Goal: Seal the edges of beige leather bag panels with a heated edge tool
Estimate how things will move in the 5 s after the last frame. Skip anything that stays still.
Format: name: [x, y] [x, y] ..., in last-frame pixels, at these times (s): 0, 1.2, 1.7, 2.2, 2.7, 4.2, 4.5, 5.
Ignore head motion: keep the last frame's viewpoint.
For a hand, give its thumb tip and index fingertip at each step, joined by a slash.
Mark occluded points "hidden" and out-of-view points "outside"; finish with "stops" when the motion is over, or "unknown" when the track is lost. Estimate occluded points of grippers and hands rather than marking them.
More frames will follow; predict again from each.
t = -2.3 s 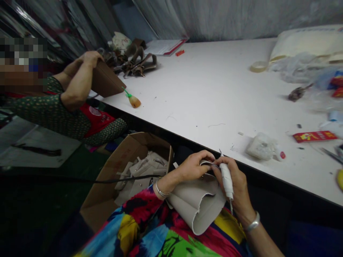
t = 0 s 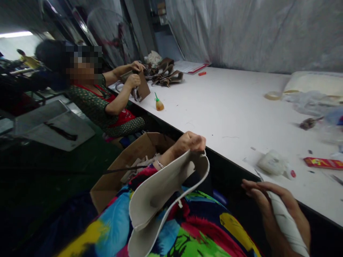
beige leather bag panel: hidden [205, 206] [202, 204] [201, 195] [209, 194] [218, 196] stops
white-wrapped heated edge tool: [285, 221] [243, 182] [254, 190] [254, 193] [295, 204] [322, 190] [292, 188] [287, 185]
right hand: [254, 190]/[255, 184] [227, 169]/[235, 168] [232, 171]/[240, 171] [235, 171]/[238, 172] [276, 179]/[272, 176] [291, 170]/[287, 174] [267, 175]/[261, 179] [262, 175]/[260, 184]

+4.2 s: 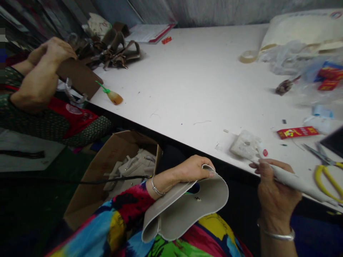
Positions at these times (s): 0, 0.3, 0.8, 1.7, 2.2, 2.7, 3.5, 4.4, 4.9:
beige leather bag panel: [186, 204] [187, 205] [187, 205] [177, 199] [172, 200] [176, 202] [178, 205] [175, 210] [169, 219]
white-wrapped heated edge tool: [292, 181] [261, 182] [257, 178] [291, 177] [273, 167] [271, 173] [241, 161] [217, 186] [215, 193]
left hand: [215, 176]/[215, 174] [216, 179]/[215, 176] [215, 181]/[215, 180] [204, 160]/[199, 159] [202, 157]/[197, 156] [205, 163]/[201, 161] [208, 165]/[204, 164] [200, 166]/[200, 168] [196, 178]/[196, 173]
right hand: [260, 161]/[258, 162] [236, 171]/[232, 174] [231, 171]/[230, 179] [272, 159]/[268, 161] [251, 154]/[254, 153] [244, 160]/[240, 162] [218, 156]/[218, 158] [203, 174]/[208, 167] [197, 179]/[204, 174]

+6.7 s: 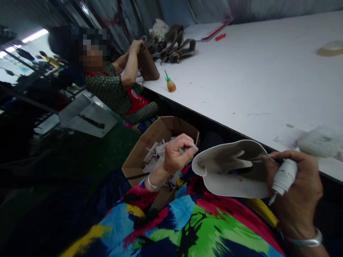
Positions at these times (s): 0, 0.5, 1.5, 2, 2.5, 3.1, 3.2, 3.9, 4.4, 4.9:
beige leather bag panel: [233, 170] [236, 169] stops
left hand: [198, 150]/[194, 151] [199, 174]/[209, 177] [210, 174]/[204, 173] [209, 173]/[207, 171] [211, 172]/[207, 171] [213, 172]/[208, 171] [213, 172]/[208, 170] [209, 170]/[206, 169] [212, 171]/[207, 169] [213, 172]/[208, 169]
right hand: [265, 157]/[277, 154] [264, 159]/[274, 156] [269, 160]/[278, 158] [267, 160]/[276, 159] [268, 160]/[275, 159] stops

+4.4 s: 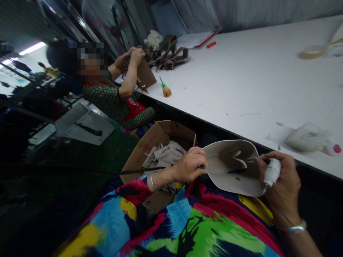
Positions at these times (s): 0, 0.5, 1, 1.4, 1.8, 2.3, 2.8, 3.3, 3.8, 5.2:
left hand: [208, 172]/[203, 170] [209, 173]/[204, 170] [210, 172]/[204, 168] [210, 171]/[204, 166] [209, 170]/[205, 166] [201, 168]/[206, 169] stops

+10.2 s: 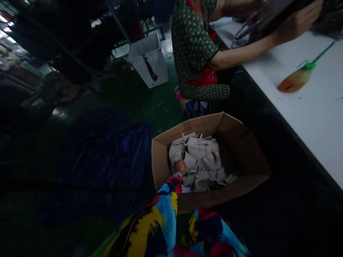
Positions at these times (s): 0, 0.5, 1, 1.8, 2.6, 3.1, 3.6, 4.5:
beige leather bag panel: [191, 163] [205, 175] hidden hidden outside outside outside outside
left hand: [190, 156]/[189, 156] [193, 157]/[192, 158] outside outside unknown

